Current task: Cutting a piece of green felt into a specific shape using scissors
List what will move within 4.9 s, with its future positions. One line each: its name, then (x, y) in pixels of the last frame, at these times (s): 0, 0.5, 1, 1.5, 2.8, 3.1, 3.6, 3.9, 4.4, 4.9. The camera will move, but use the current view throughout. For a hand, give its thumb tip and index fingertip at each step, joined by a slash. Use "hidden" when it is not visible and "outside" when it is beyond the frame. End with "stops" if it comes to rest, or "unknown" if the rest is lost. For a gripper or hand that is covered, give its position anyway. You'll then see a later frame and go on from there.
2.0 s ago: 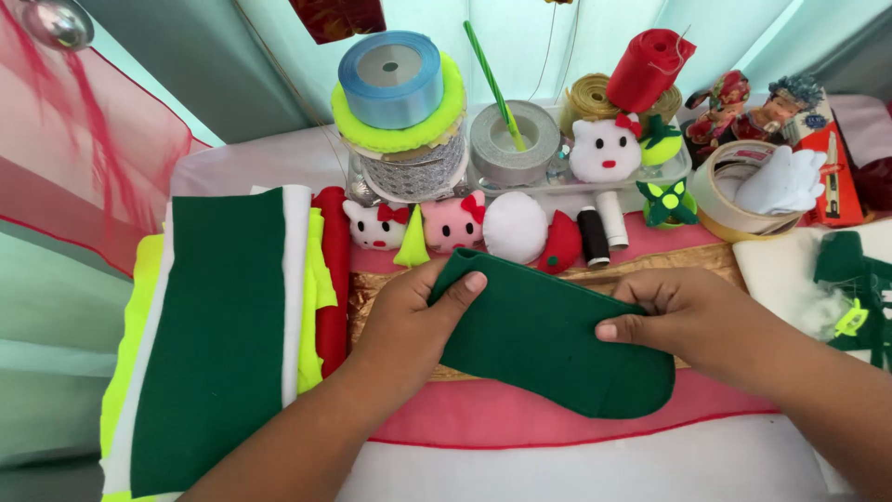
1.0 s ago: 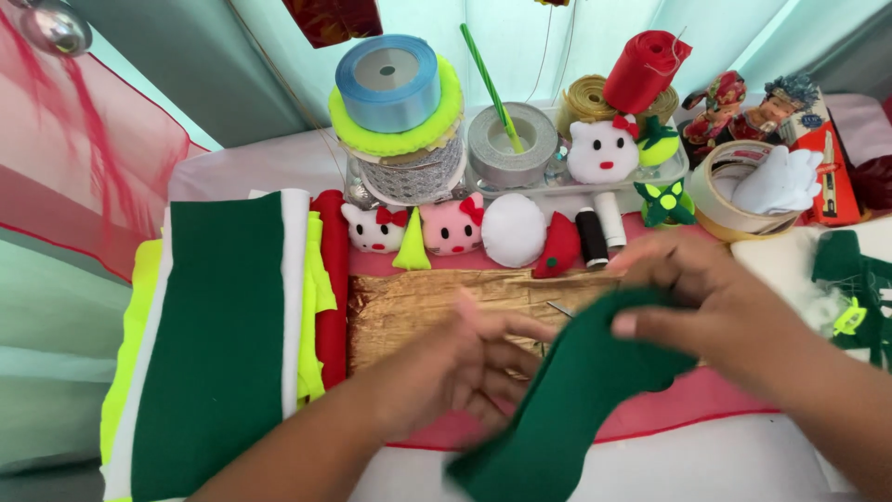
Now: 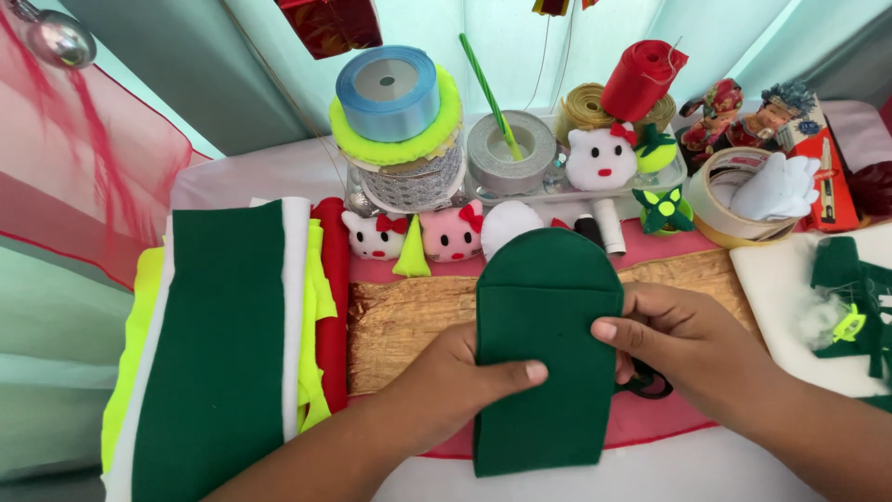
folded green felt piece with rounded end: (548, 351) (507, 308) (517, 308) (514, 330) (458, 268) (478, 283) (531, 325) (559, 382) (555, 404) (599, 339)
black-handled scissors: (638, 376) (638, 376) (638, 376) (638, 376) (622, 342) (623, 312) (634, 329) (696, 286) (642, 319) (744, 247)
left hand: (543, 370)/(557, 331) (494, 311)/(500, 273) (531, 352)/(535, 291) (501, 340)/(489, 261) (471, 319)/(449, 230) (484, 331)/(470, 244) (526, 375)/(524, 269) (536, 411)/(564, 295) (541, 426)/(530, 256) (541, 398)/(561, 337)
right hand: (598, 328)/(613, 351) (573, 363)/(620, 372) (577, 365)/(584, 358) (583, 406)/(580, 387) (649, 367)/(627, 324) (647, 340)/(612, 293) (633, 362)/(609, 308) (643, 337)/(640, 251) (603, 371)/(598, 296) (668, 287)/(702, 221)

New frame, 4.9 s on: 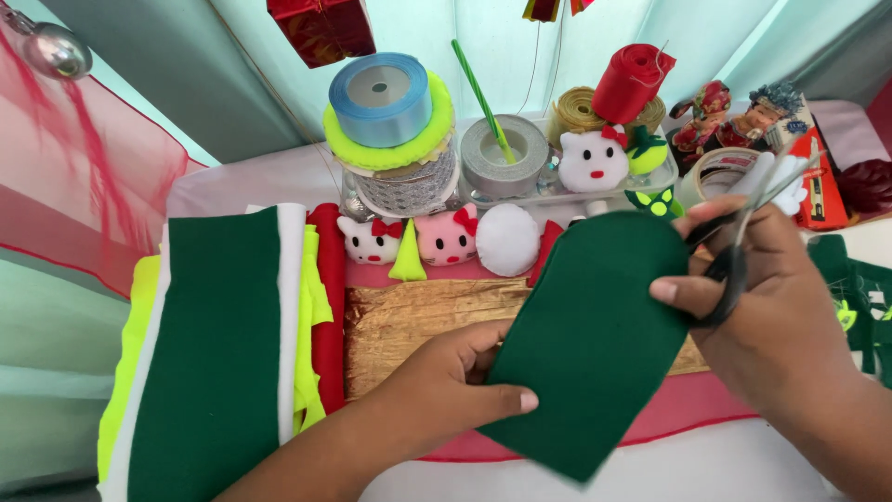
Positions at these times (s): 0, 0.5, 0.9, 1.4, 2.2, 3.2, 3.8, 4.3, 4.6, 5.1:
folded green felt piece with rounded end: (592, 342) (536, 332) (525, 419) (533, 347) (552, 352) (535, 292) (530, 344) (452, 276) (463, 285) (473, 289)
black-handled scissors: (733, 248) (670, 299) (622, 367) (645, 322) (663, 319) (685, 277) (639, 343) (625, 364) (626, 380) (622, 379)
left hand: (535, 402)/(555, 340) (455, 301)/(456, 273) (529, 387)/(549, 355) (440, 282)/(445, 272) (450, 291)/(458, 240) (444, 311)/(375, 214) (530, 351)/(524, 291) (479, 343)/(428, 244) (497, 349)/(433, 240) (504, 348)/(440, 237)
right hand: (659, 288)/(692, 223) (621, 355)/(633, 275) (584, 420)/(587, 350) (609, 351)/(611, 297) (625, 367)/(626, 301) (628, 316)/(653, 262) (594, 379)/(611, 318) (598, 417)/(589, 375) (599, 433)/(587, 389) (586, 430)/(589, 388)

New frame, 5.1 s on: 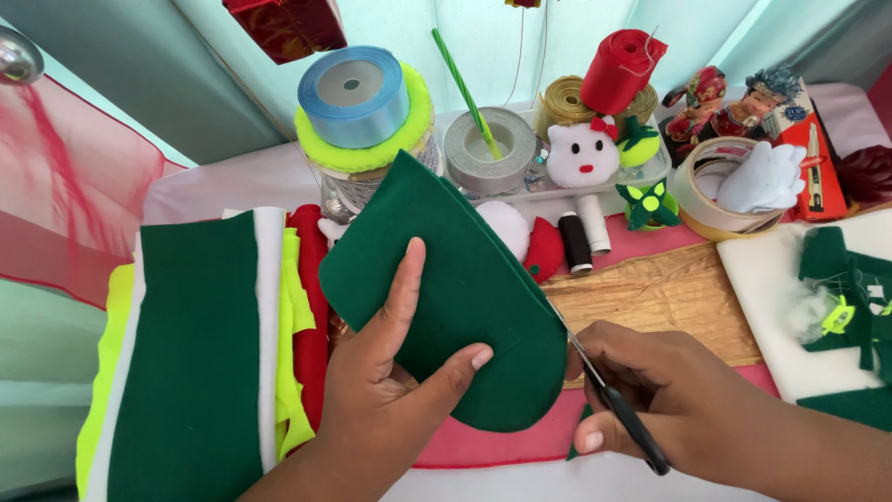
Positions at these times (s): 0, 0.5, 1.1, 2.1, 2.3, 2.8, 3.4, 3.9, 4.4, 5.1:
folded green felt piece with rounded end: (449, 293) (445, 289) (443, 288) (468, 308) (463, 304) (440, 288) (472, 314) (466, 310) (471, 314) (474, 311)
black-handled scissors: (602, 386) (602, 382) (598, 377) (612, 389) (609, 382) (621, 386) (615, 398) (618, 392) (620, 391) (615, 384)
left hand: (482, 354)/(413, 240) (476, 351)/(408, 240) (471, 358)/(408, 245) (498, 387)/(440, 274) (494, 389)/(433, 280) (472, 368)/(395, 260) (501, 400)/(443, 295) (498, 397)/(430, 291) (501, 401)/(437, 296) (499, 394)/(444, 280)
right hand: (570, 434)/(574, 389) (568, 427)/(577, 385) (566, 426)/(581, 385) (575, 440)/(585, 391) (575, 432)/(574, 384) (597, 439)/(591, 390) (583, 453)/(585, 396) (597, 454)/(592, 403) (590, 444)/(588, 394) (585, 436)/(586, 390)

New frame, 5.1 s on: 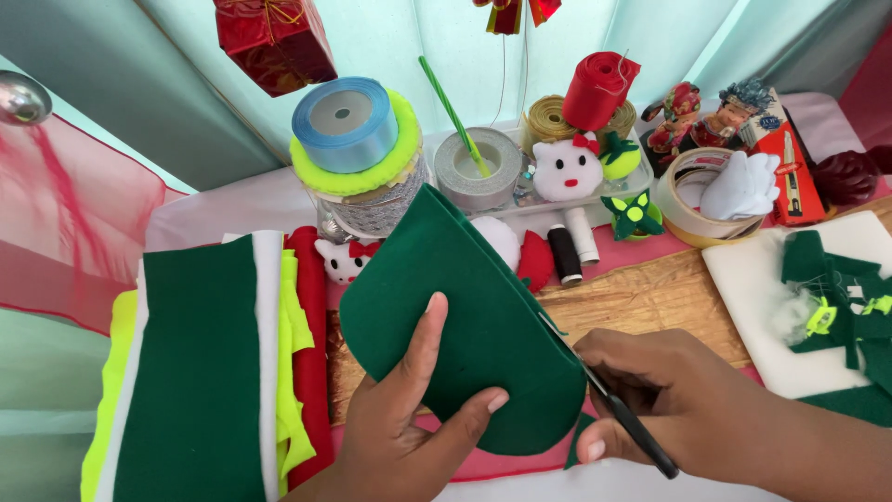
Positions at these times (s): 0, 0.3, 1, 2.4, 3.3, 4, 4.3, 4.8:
folded green felt piece with rounded end: (463, 323) (462, 320) (466, 325) (498, 351) (492, 347) (496, 351) (496, 351) (509, 363)
left hand: (490, 403)/(433, 295) (490, 402)/(429, 294) (492, 406)/(432, 297) (522, 432)/(483, 325) (518, 435)/(466, 319) (521, 440)/(473, 323) (520, 439)/(474, 321) (531, 451)/(487, 329)
right hand: (574, 442)/(576, 397) (571, 437)/(569, 394) (577, 448)/(581, 401) (572, 439)/(599, 400) (583, 451)/(595, 406) (572, 439)/(597, 402) (568, 437)/(585, 397) (575, 433)/(590, 397)

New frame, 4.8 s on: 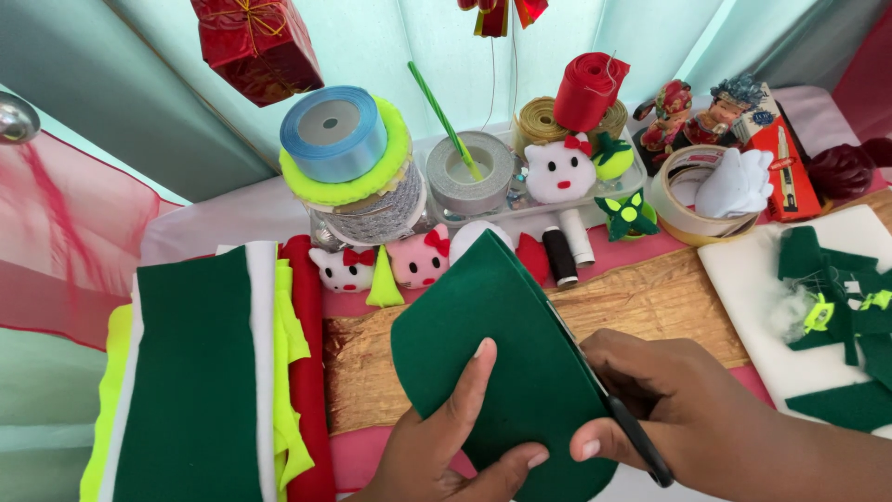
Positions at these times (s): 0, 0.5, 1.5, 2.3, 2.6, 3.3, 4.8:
folded green felt piece with rounded end: (505, 370) (501, 367) (501, 377) (523, 424) (528, 432) (516, 413) (529, 422)
black-handled scissors: (605, 393) (605, 392) (621, 405) (606, 408) (609, 411) (614, 394) (596, 394)
left hand: (529, 458)/(482, 336) (527, 451)/(488, 341) (545, 470)/(616, 372) (438, 396)/(502, 391) (477, 430)/(512, 406) (458, 390)/(495, 359) (472, 408)/(506, 364)
right hand: (573, 439)/(587, 401) (568, 431)/(573, 391) (576, 434)/(558, 385) (613, 434)/(595, 430) (614, 437)/(605, 427) (595, 458)/(589, 391) (578, 457)/(587, 392)

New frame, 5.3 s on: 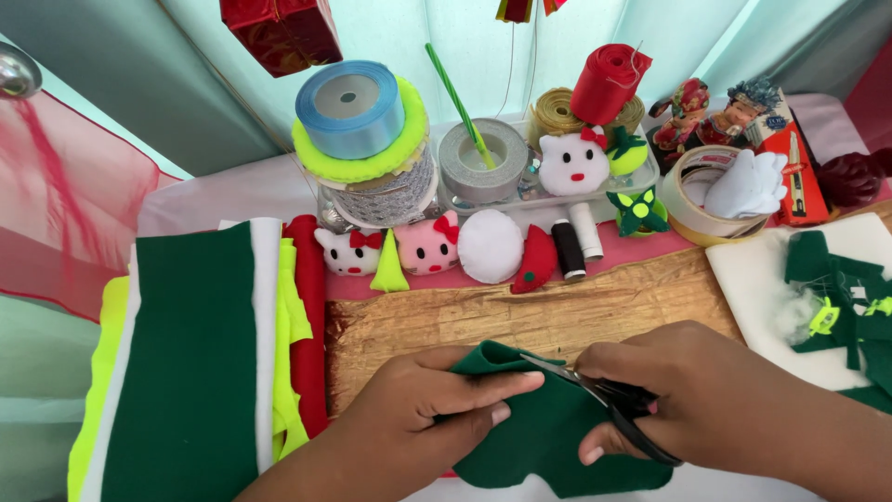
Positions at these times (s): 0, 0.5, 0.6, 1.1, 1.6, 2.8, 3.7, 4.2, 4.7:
folded green felt piece with rounded end: (555, 427) (557, 441) (560, 444) (560, 444) (566, 452) (564, 453) (570, 452) (554, 427) (535, 403)
black-handled scissors: (599, 392) (598, 397) (597, 400) (595, 398) (592, 411) (591, 413) (600, 418) (601, 364) (594, 348)
left hand: (501, 412)/(539, 367) (512, 423)/(550, 379) (518, 427)/(558, 386) (519, 427)/(557, 384) (535, 441)/(573, 405) (536, 443)/(572, 407) (534, 446)/(573, 410) (508, 389)/(517, 312) (481, 344)/(472, 273)
right hand: (582, 461)/(597, 395) (580, 470)/(596, 402) (581, 479)/(588, 401) (574, 464)/(612, 406) (576, 480)/(595, 410) (572, 483)/(592, 410) (588, 498)/(591, 422) (576, 414)/(574, 356) (581, 384)/(567, 353)

